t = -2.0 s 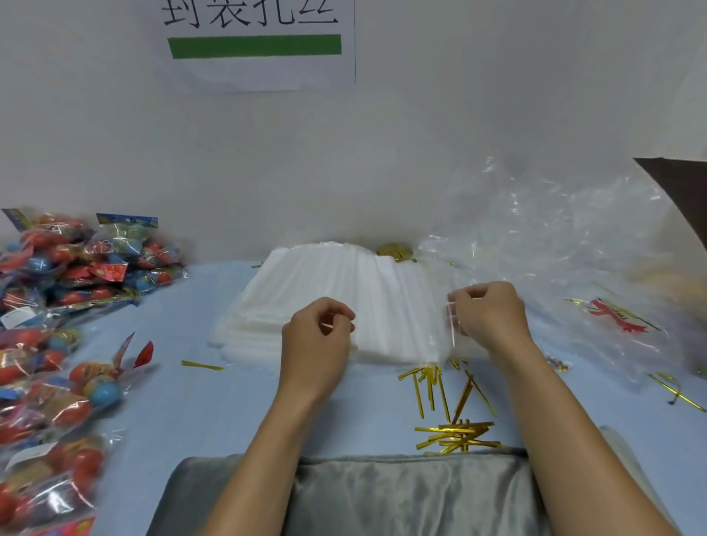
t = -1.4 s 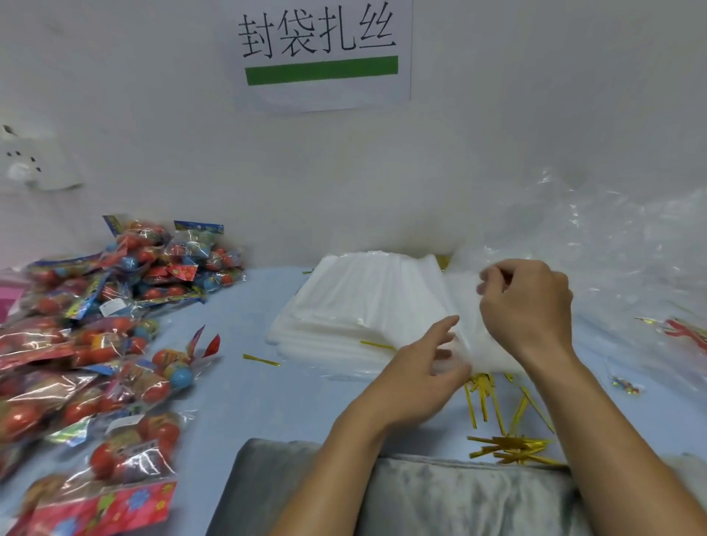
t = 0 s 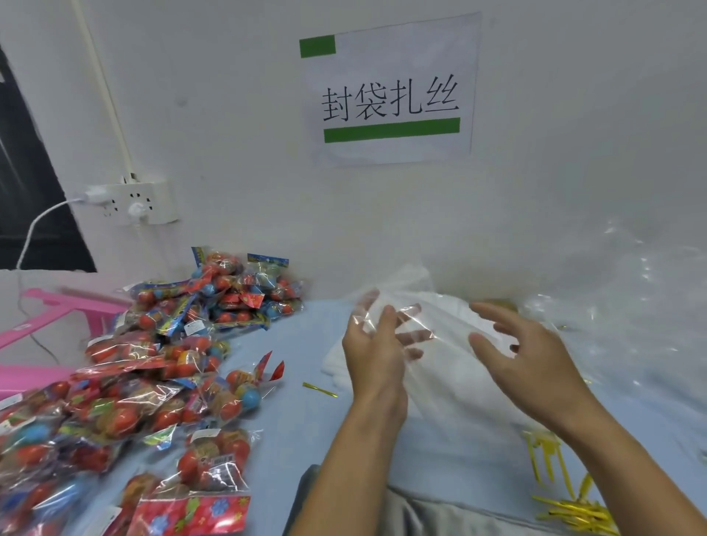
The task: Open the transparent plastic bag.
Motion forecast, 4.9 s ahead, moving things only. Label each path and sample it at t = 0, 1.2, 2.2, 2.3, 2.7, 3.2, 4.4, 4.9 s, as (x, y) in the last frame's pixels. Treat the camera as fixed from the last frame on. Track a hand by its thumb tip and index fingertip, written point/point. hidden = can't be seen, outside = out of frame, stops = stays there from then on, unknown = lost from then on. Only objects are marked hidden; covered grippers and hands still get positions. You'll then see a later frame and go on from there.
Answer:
transparent plastic bag: (436, 348) (451, 347) (472, 356) (474, 362) (494, 361) (487, 357) (463, 344) (463, 348)
left hand: (389, 307)/(382, 289) (392, 306)/(394, 307) (412, 313)/(410, 313) (383, 323)/(382, 321) (449, 382)/(402, 379) (408, 345)/(400, 364) (452, 319)/(428, 337) (386, 316)/(386, 320)
right hand: (469, 334)/(464, 305) (478, 326)/(467, 345) (519, 317)/(509, 315) (538, 315)/(525, 304) (576, 291)/(542, 273) (583, 324)/(576, 343) (456, 332)/(455, 335) (530, 323)/(524, 317)

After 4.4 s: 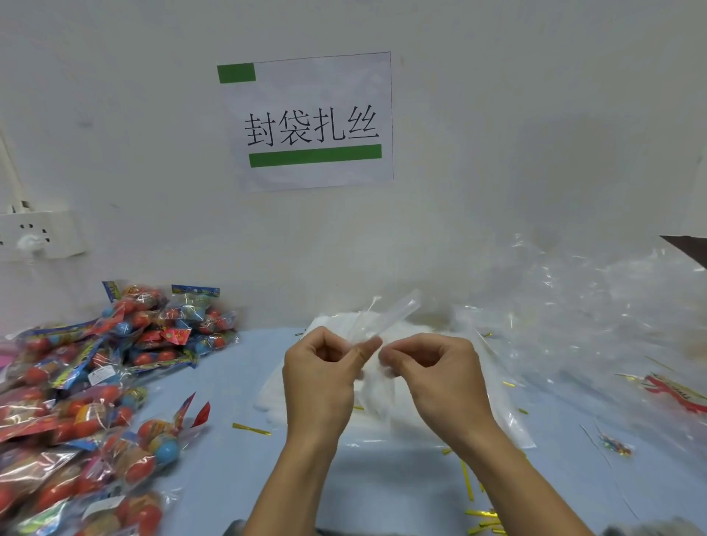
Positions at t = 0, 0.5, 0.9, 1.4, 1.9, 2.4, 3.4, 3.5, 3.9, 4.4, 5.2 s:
transparent plastic bag: (387, 365) (390, 367) (385, 359) (393, 358) (396, 363) (397, 386) (381, 393) (385, 393) (386, 387) (406, 389) (408, 390)
left hand: (378, 339)/(355, 361) (315, 342)/(314, 346) (370, 359)/(348, 372) (390, 358)/(379, 344) (356, 364)/(338, 312) (342, 376)/(327, 320) (312, 371)/(331, 351) (314, 371)/(333, 351) (337, 360)/(348, 347) (376, 365)/(371, 353) (376, 375)/(366, 341)
right hand: (383, 352)/(381, 355) (453, 335)/(445, 331) (382, 358)/(402, 356) (385, 369)/(401, 364) (438, 354)/(440, 340) (450, 372)/(440, 343) (433, 387)/(424, 359) (441, 389)/(431, 361) (428, 367)/(432, 379) (459, 361)/(459, 370) (467, 365)/(462, 369)

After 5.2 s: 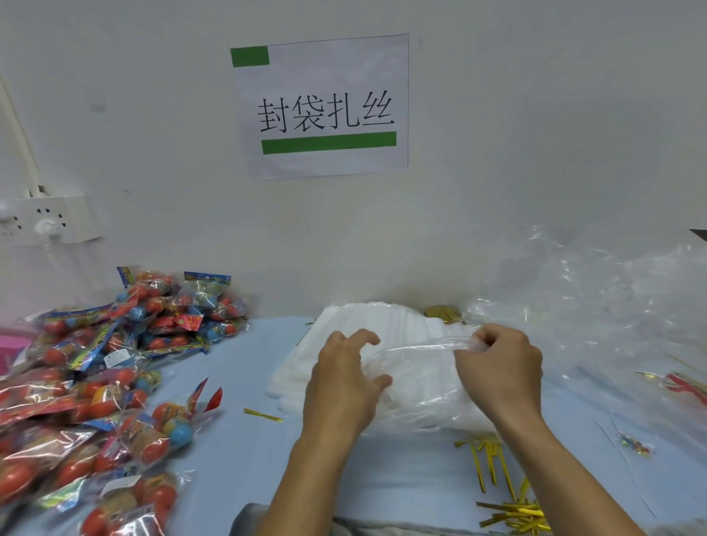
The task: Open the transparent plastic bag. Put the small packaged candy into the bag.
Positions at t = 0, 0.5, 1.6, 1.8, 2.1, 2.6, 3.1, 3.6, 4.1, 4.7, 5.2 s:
transparent plastic bag: (420, 381) (386, 377) (474, 365) (461, 355) (452, 355) (484, 361) stops
candy packet with red header: (169, 429) (169, 429) (169, 429) (153, 432) (224, 398) (382, 323) (401, 362) (378, 381) (376, 382) (379, 366) (364, 372)
candy packet with red header: (133, 506) (133, 506) (133, 506) (133, 506) (133, 506) (133, 506) (133, 506) (133, 506) outside (279, 391) (347, 375)
left hand: (388, 365)/(378, 331) (341, 332)/(335, 317) (252, 369)/(248, 379) (246, 405)/(244, 407) (259, 340)/(254, 349) (411, 354)/(429, 285) (371, 316)/(362, 293) (362, 325)/(355, 351) (206, 448)/(207, 441) (270, 328)/(273, 314) (323, 319)/(318, 345)
right hand: (482, 358)/(476, 361) (403, 368)/(438, 371) (487, 330)/(527, 311) (473, 332)/(486, 307) (448, 335)/(437, 317) (423, 306)/(376, 317) (403, 341)/(371, 349) (399, 364)/(381, 373) (405, 362)/(391, 370) (405, 354)/(388, 360) (362, 351)/(347, 376)

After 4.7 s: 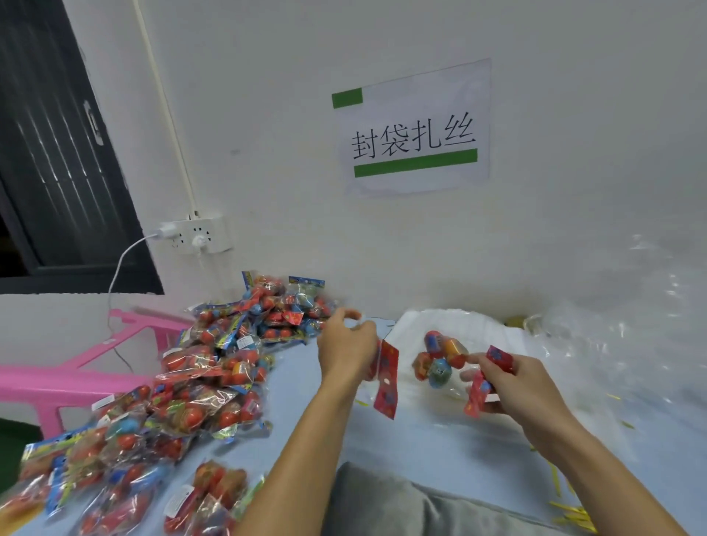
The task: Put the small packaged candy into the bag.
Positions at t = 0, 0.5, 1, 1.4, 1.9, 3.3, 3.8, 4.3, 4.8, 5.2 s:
transparent plastic bag: (552, 354) (552, 354) (552, 354) (552, 354) (552, 354) (552, 354) (603, 365) (580, 319) (477, 326) (440, 337)
candy packet with red header: (455, 365) (442, 367) (479, 355) (482, 357) (478, 353) (612, 321) (673, 323) (637, 319) (547, 335) (516, 341)
candy packet with red header: (378, 370) (429, 366) (469, 352) (473, 352) (472, 350) (597, 314) (660, 311) (627, 309) (534, 331) (504, 340)
left hand: (363, 326)/(364, 314) (405, 321)/(399, 344) (478, 324)/(435, 315) (466, 318)/(450, 333) (462, 316)/(450, 331) (479, 340)/(477, 327) (536, 331)/(545, 312) (475, 290)/(471, 293) (450, 341)/(425, 318) (419, 338)/(420, 332)
right hand: (480, 358)/(464, 362) (440, 350)/(426, 371) (498, 342)/(479, 340) (494, 341)/(483, 332) (469, 339)/(478, 326) (606, 297)/(609, 295) (677, 298)/(668, 301) (639, 298)/(637, 300) (545, 315)/(542, 313) (522, 322)/(507, 321)

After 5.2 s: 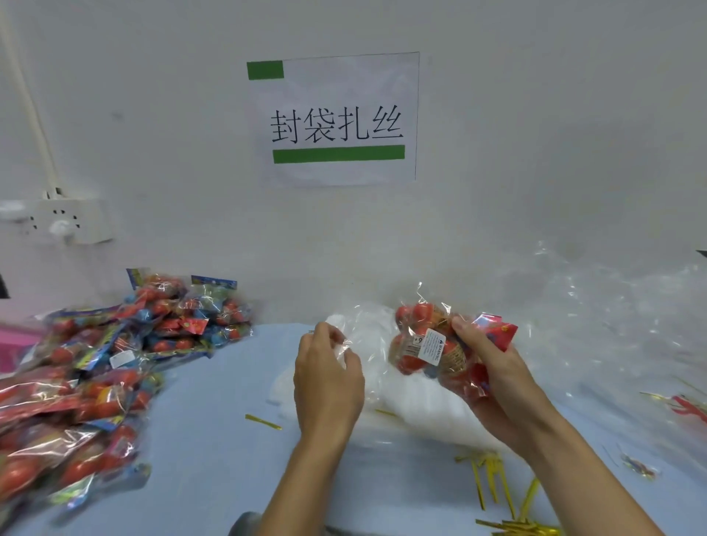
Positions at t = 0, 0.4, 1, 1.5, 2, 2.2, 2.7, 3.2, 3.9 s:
transparent plastic bag: (365, 354) (383, 347) (421, 322) (425, 305) (456, 308) (458, 301) (410, 312) (430, 319) (432, 306)
candy packet with red header: (447, 348) (418, 385) (463, 344) (449, 339) (455, 326) (469, 328) (425, 326) (444, 338) (434, 316)
candy packet with red header: (436, 348) (407, 394) (450, 339) (435, 335) (461, 317) (463, 316) (414, 320) (430, 329) (446, 308)
left hand: (342, 346)/(343, 339) (370, 325)/(368, 339) (420, 357)/(429, 348) (383, 312)/(364, 333) (435, 362)/(413, 330) (408, 331)/(369, 321) (398, 303)/(381, 305) (430, 352)/(396, 310) (402, 364)/(401, 364)
right hand: (451, 325)/(435, 324) (398, 360)/(401, 355) (453, 333)/(455, 329) (447, 318)/(448, 318) (472, 307)/(448, 311) (478, 313)/(474, 312) (397, 331)/(429, 307) (441, 341)/(440, 330) (453, 340)/(447, 333)

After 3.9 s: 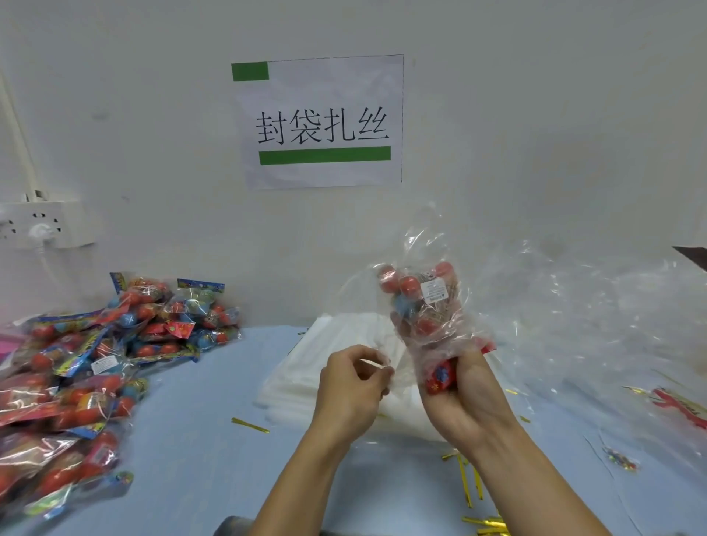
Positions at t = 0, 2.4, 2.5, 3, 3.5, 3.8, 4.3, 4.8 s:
transparent plastic bag: (414, 304) (397, 317) (425, 326) (421, 338) (422, 337) (435, 337) (426, 330) (434, 333)
candy packet with red header: (420, 315) (386, 323) (426, 342) (418, 349) (414, 348) (429, 335) (413, 318) (429, 329)
candy packet with red header: (431, 307) (381, 323) (417, 337) (413, 343) (405, 342) (420, 328) (427, 319) (420, 321)
left hand: (389, 364)/(388, 364) (470, 353)/(473, 347) (436, 326)/(433, 300) (393, 329)/(410, 298) (392, 319)/(365, 321) (438, 349)/(419, 338) (398, 352)/(421, 358) (378, 347)/(381, 349)
right hand: (439, 338)/(432, 332) (402, 338)/(387, 340) (400, 339)/(395, 337) (392, 336)/(393, 362) (403, 357)/(406, 343) (436, 325)/(424, 319) (439, 320)/(416, 308) (427, 315)/(409, 309)

